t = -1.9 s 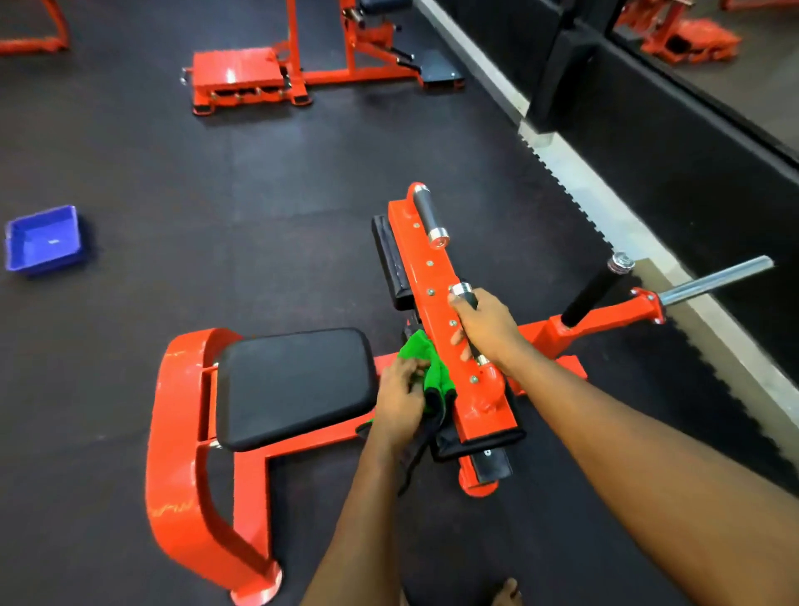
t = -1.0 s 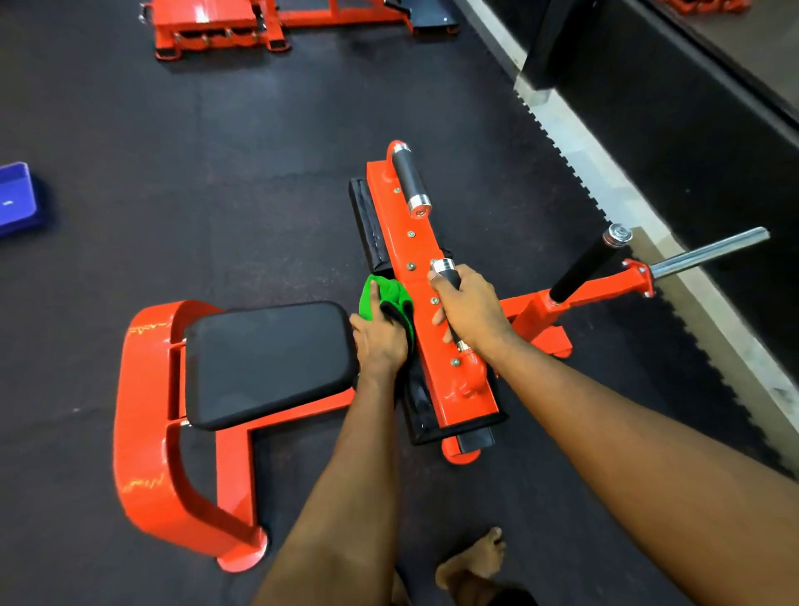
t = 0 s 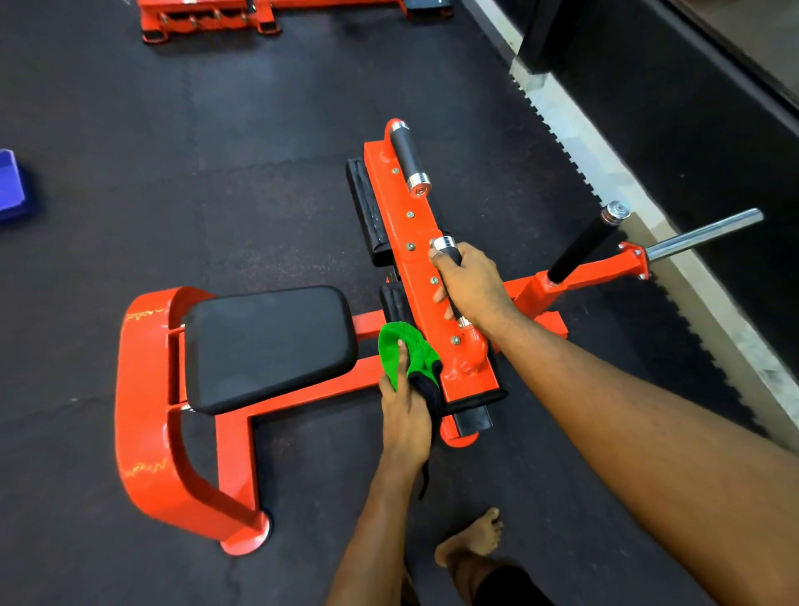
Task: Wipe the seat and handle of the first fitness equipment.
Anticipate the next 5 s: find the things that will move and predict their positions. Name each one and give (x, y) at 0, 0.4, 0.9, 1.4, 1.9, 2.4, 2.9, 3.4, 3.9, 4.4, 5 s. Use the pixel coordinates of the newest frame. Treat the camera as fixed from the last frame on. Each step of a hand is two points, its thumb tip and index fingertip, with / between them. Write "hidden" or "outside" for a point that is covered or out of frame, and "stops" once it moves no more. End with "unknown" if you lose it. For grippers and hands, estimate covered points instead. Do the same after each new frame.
green and grey cleaning cloth: (412, 357) (411, 353) (408, 341) (416, 368) (393, 296) (416, 364) (410, 422) (424, 417) (390, 350) (375, 269) (380, 275)
left hand: (411, 377)/(400, 343) (410, 377)/(408, 328) (405, 359)/(403, 305) (414, 396)/(403, 342) (394, 328)/(378, 284) (414, 386)/(405, 328) (375, 368)/(390, 372) (398, 338)/(389, 337) (397, 346)/(391, 340) (382, 266)/(375, 265) (396, 281)/(387, 269)

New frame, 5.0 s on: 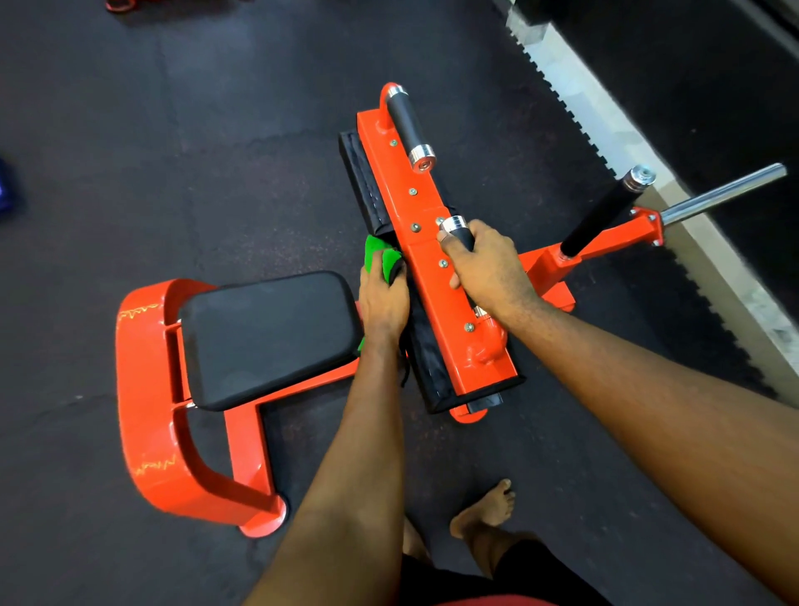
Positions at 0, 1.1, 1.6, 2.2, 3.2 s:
green and grey cleaning cloth: (383, 260) (422, 446) (499, 530) (457, 426) (470, 416)
left hand: (401, 266)/(391, 253) (386, 447)/(429, 410) (420, 463)/(445, 438) (516, 290)/(480, 286) (524, 294)/(478, 284)
right hand: (440, 229)/(452, 251) (484, 440)/(504, 380) (499, 501)/(503, 479) (475, 406)/(486, 416) (477, 395)/(507, 400)

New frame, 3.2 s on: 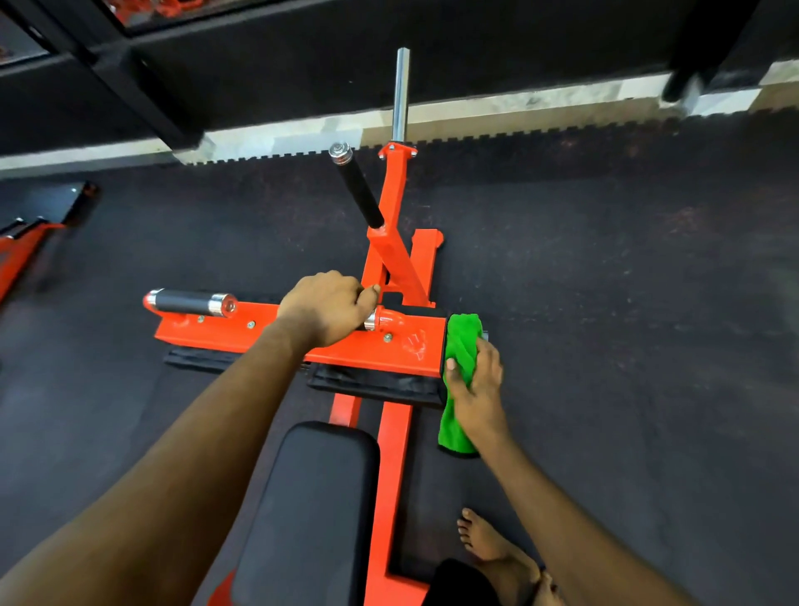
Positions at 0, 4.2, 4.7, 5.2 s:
green and grey cleaning cloth: (461, 375) hidden hidden (467, 450)

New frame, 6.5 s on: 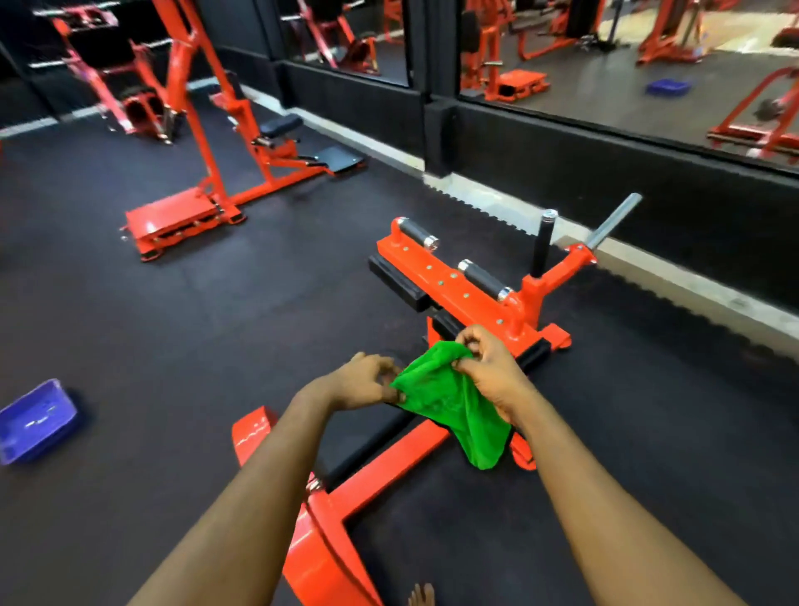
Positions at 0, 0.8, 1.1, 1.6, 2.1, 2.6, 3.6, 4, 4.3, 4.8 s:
green and grey cleaning cloth: (454, 400) (9, 576) outside outside (45, 293) (158, 239) (302, 235) (346, 257) (363, 251) (378, 264)
left hand: (395, 402)/(389, 391) outside outside outside (11, 275)/(23, 273) (160, 206)/(162, 204) (309, 177)/(311, 179) (361, 198)/(372, 202) (386, 229)/(407, 234) (410, 240)/(434, 241)
right hand: (453, 375)/(449, 354) (51, 529)/(43, 509) outside (1, 362)/outside (79, 279)/(79, 274) (189, 237)/(201, 229) (302, 227)/(312, 236) (350, 249)/(352, 262) (371, 248)/(374, 256) (384, 257)/(384, 274)

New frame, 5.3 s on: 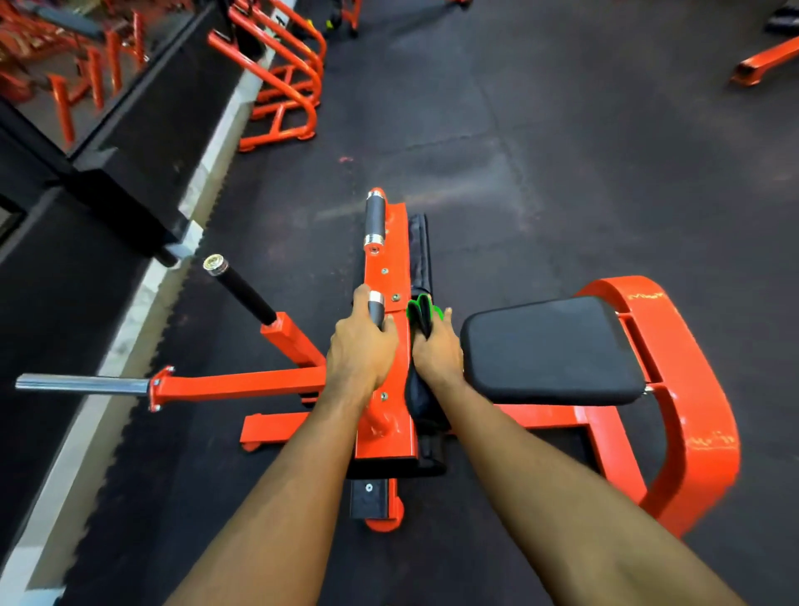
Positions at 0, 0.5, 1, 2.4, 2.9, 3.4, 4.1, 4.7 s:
green and grey cleaning cloth: (423, 322) (430, 420) (420, 324) (427, 401) (421, 334) (440, 413) (444, 343) (441, 344)
right hand: (418, 328)/(427, 301) (430, 434)/(433, 382) (422, 342)/(428, 305) (433, 433)/(429, 373) (429, 351)/(427, 316) (434, 433)/(437, 401) (434, 358)/(434, 348) (432, 346)/(438, 332)

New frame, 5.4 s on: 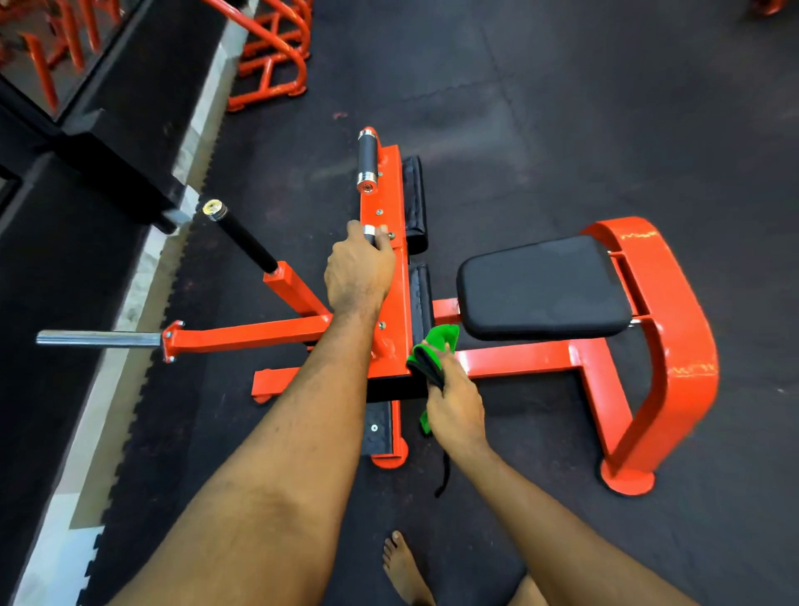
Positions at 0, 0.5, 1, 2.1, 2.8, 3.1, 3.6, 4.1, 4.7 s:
green and grey cleaning cloth: (434, 359) (449, 423) (349, 408) (340, 362) (343, 272) (339, 305) (343, 331) (341, 289) (349, 350)
left hand: (377, 227)/(363, 237) (338, 313)/(352, 291) (304, 388)/(289, 383) (350, 346)/(351, 326) (349, 268)/(337, 263) (352, 318)/(337, 305) (355, 332)/(332, 319) (350, 289)/(340, 290) (344, 327)/(354, 338)
right hand: (434, 386)/(424, 343) (436, 380)/(432, 366) (340, 360)/(334, 345) (351, 233)/(372, 255) (344, 235)/(365, 256) (341, 237)/(363, 260) (352, 239)/(367, 262) stops

